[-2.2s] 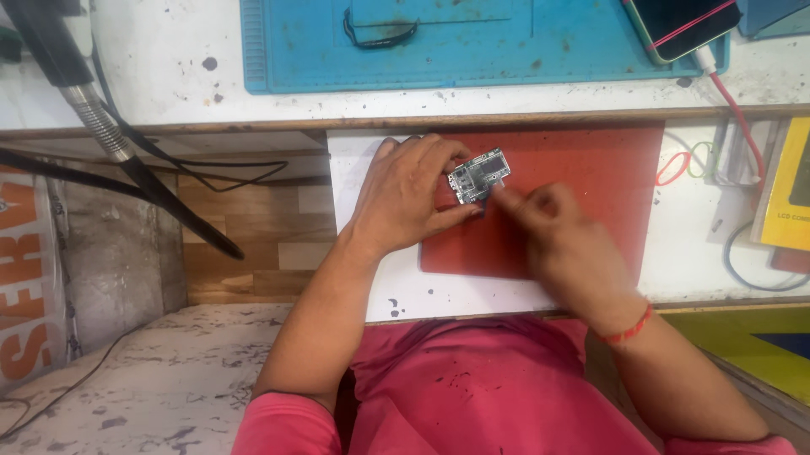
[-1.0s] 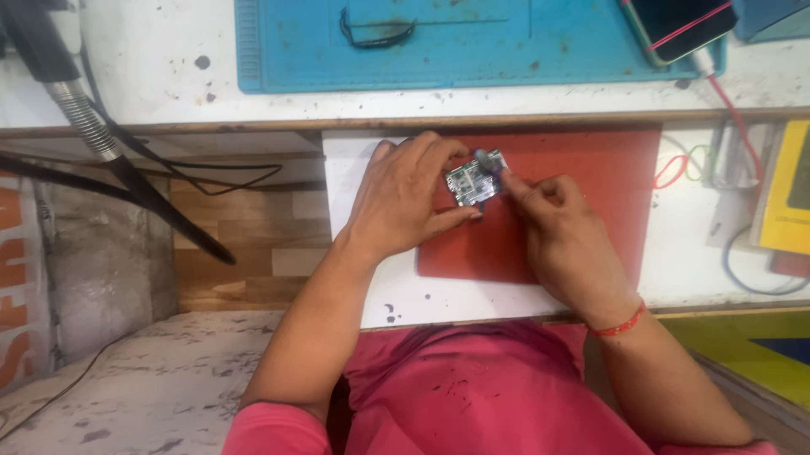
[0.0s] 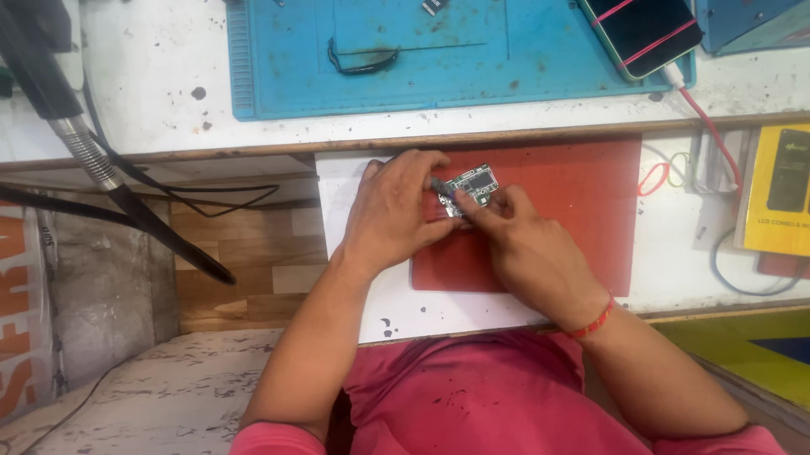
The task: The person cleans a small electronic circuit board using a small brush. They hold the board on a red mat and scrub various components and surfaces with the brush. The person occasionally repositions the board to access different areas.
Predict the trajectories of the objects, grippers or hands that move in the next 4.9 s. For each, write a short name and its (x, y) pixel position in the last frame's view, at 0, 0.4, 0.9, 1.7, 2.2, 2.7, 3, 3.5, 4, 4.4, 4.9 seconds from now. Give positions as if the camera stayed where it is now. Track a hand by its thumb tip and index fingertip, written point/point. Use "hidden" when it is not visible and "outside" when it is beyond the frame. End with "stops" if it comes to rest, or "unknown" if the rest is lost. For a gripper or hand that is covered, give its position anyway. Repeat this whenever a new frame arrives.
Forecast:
small green circuit board: (470, 188) (471, 189) (470, 191) (469, 193) (472, 195) (471, 194) (471, 194) (470, 196) (451, 228) (444, 226) (441, 228)
small cleaning toothbrush: (449, 192) (470, 206) (474, 207) (492, 191) (497, 186) (491, 174) (478, 186) (476, 193) (461, 209) (455, 239) (457, 211)
left hand: (459, 223)/(444, 164) (463, 226)/(447, 182) (465, 227)/(445, 185) (464, 226)/(447, 184) (465, 229)/(446, 188) (463, 226)/(447, 185) (463, 227)/(444, 187) (458, 222)/(443, 185) (453, 249)/(423, 229) (452, 256)/(416, 240) (449, 259)/(418, 237)
right hand: (505, 238)/(465, 200) (523, 244)/(486, 208) (526, 249)/(489, 212) (535, 252)/(493, 205) (539, 249)/(499, 204) (542, 215)/(494, 189) (542, 216)/(483, 187) (537, 219)/(482, 191) (516, 246)/(465, 213) (520, 262)/(462, 226) (508, 263)/(466, 214)

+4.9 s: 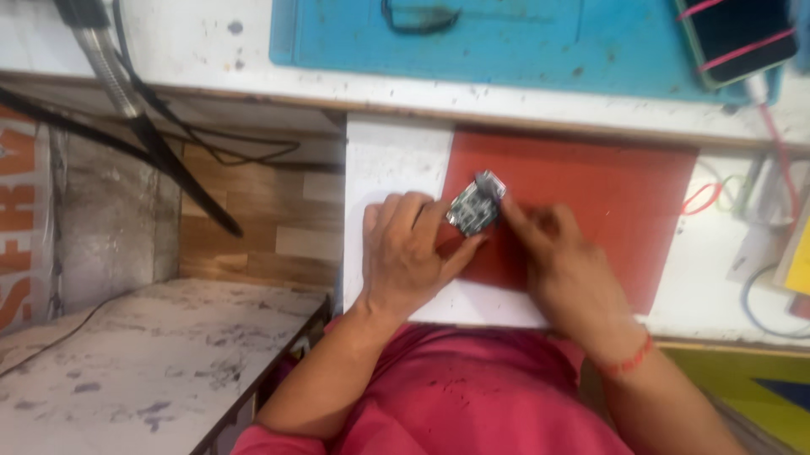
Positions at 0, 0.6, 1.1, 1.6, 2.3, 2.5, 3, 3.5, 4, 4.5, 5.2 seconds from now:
small cleaning toothbrush: (494, 191) (503, 184) (499, 197) (496, 207) (496, 179) (519, 189) (486, 215) (478, 218) (472, 209) (475, 223) (491, 208)
left hand: (478, 241)/(449, 213) (480, 245)/(448, 207) (481, 247)/(450, 210) (483, 246)/(451, 210) (481, 244)/(448, 211) (482, 245)/(449, 207) (472, 231)/(458, 185) (468, 230)/(455, 178) (467, 230)/(453, 175) (468, 234)/(459, 180) (478, 233)/(463, 187)
right hand: (541, 252)/(503, 195) (554, 249)/(510, 201) (551, 249)/(511, 204) (560, 248)/(518, 198) (555, 237)/(520, 188) (563, 240)/(525, 196) (551, 245)/(502, 209) (545, 243)/(493, 208) (538, 238)/(482, 202) (535, 280)/(495, 223) (546, 263)/(509, 209)

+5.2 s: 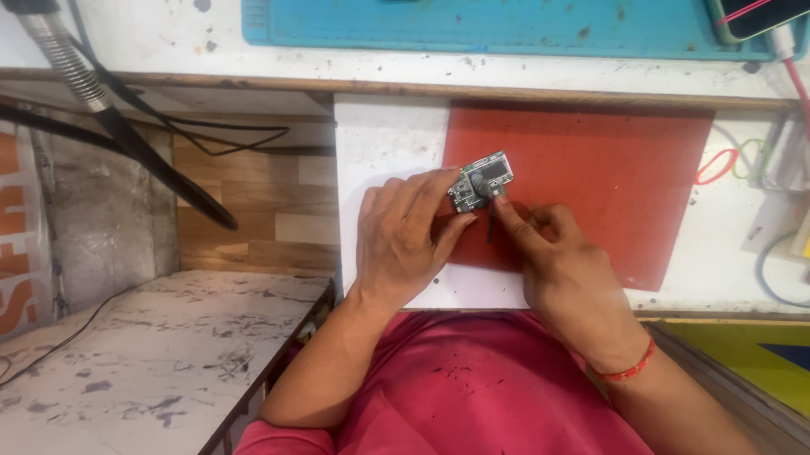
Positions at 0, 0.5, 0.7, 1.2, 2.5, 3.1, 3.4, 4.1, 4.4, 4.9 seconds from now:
small green circuit board: (481, 181) (482, 182) (482, 181) (480, 183) (478, 188) (483, 181) (481, 183) (483, 179) (495, 172) (497, 153)
small cleaning toothbrush: (485, 191) (489, 191) (482, 195) (476, 204) (500, 172) (462, 204) (479, 194) (492, 190) (499, 199) (525, 139)
left hand: (472, 218)/(455, 170) (472, 217)/(456, 171) (471, 217)/(454, 170) (473, 218)/(452, 173) (472, 220)/(450, 172) (470, 219)/(450, 169) (471, 219)/(450, 168) (473, 214)/(463, 165) (486, 204)/(478, 133) (483, 198)/(479, 133)
right hand: (542, 247)/(504, 192) (537, 249)/(506, 195) (537, 255)/(500, 200) (543, 245)/(500, 200) (553, 222)/(513, 183) (527, 234)/(484, 195) (540, 228)/(497, 186) (546, 240)/(509, 191) (551, 257)/(517, 207) (559, 222)/(534, 168)

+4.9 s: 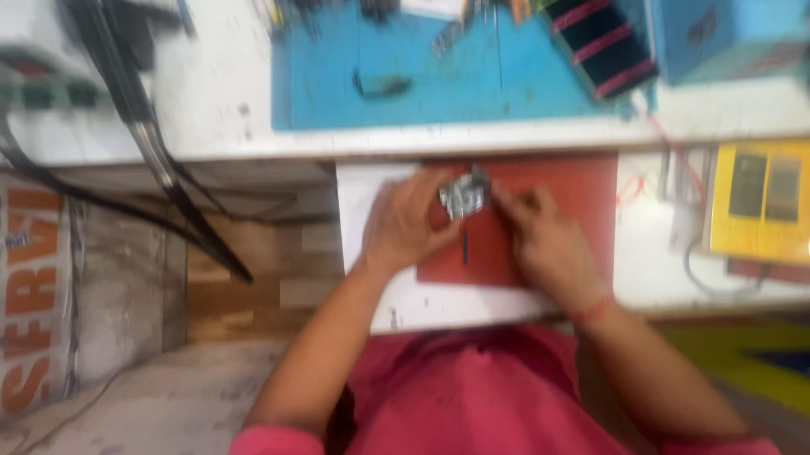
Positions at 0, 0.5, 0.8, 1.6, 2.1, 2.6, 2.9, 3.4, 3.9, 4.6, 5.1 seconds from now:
small green circuit board: (463, 196) (467, 186) (466, 188) (488, 195) (501, 204) (520, 95) (531, 88) (527, 88) (532, 92) (526, 88) (528, 97)
small cleaning toothbrush: (483, 183) (473, 196) (484, 176) (506, 193) (514, 211) (574, 108) (545, 90) (558, 82) (552, 82) (543, 89) (556, 84)
left hand: (458, 231)/(448, 182) (460, 210)/(453, 165) (461, 213)/(454, 174) (481, 219)/(472, 180) (494, 230)/(481, 197) (512, 125)/(499, 83) (520, 121)/(509, 79) (523, 124)/(501, 84) (519, 124)/(504, 83) (521, 121)/(502, 81) (520, 128)/(501, 89)
right hand: (519, 244)/(493, 204) (506, 229)/(482, 193) (518, 217)/(492, 182) (544, 224)/(507, 195) (562, 246)/(527, 215) (592, 158)/(582, 116) (559, 154)/(545, 109) (594, 144)/(570, 98) (577, 145)/(549, 99) (571, 143)/(547, 96) (582, 146)/(560, 101)

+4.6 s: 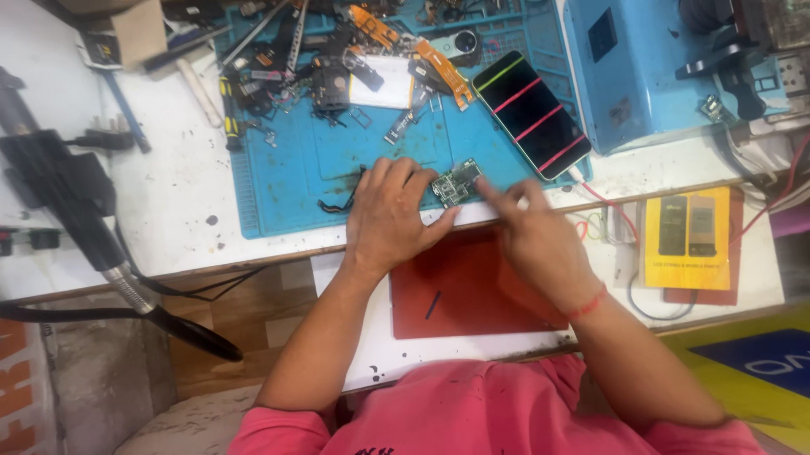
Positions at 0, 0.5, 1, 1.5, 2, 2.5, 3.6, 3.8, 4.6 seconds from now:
small green circuit board: (456, 183) (458, 191) (461, 189) (461, 188) (459, 186) (461, 187) (464, 187) (465, 186) (468, 195)
small cleaning toothbrush: (471, 181) (483, 174) (480, 172) (483, 176) (480, 191) (462, 201) (471, 197) (476, 187) (463, 212)
right hand: (502, 227)/(475, 188) (512, 228)/(488, 189) (509, 227)/(482, 187) (512, 227)/(488, 187) (517, 225)/(492, 187) (503, 231)/(477, 195) (513, 234)/(485, 192) (510, 222)/(484, 184) (505, 254)/(474, 220)

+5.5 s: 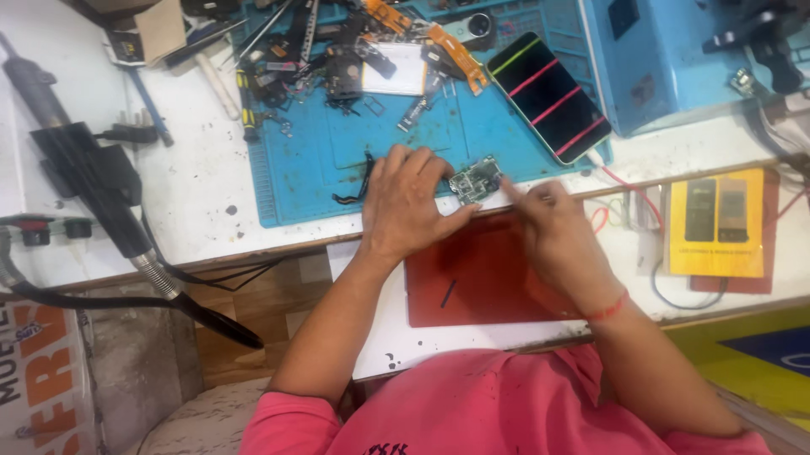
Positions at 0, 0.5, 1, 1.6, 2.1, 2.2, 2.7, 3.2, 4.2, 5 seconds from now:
small cleaning toothbrush: (494, 179) (495, 168) (487, 177) (463, 193) (467, 190) (471, 185) (489, 184) (482, 184) (489, 174) (488, 172)
right hand: (521, 229)/(498, 192) (523, 220)/(499, 183) (515, 224)/(490, 189) (504, 221)/(479, 187) (502, 218)/(477, 185) (502, 221)/(476, 189) (515, 227)/(492, 192) (511, 226)/(487, 188) (514, 220)/(491, 183) (527, 213)/(494, 170)

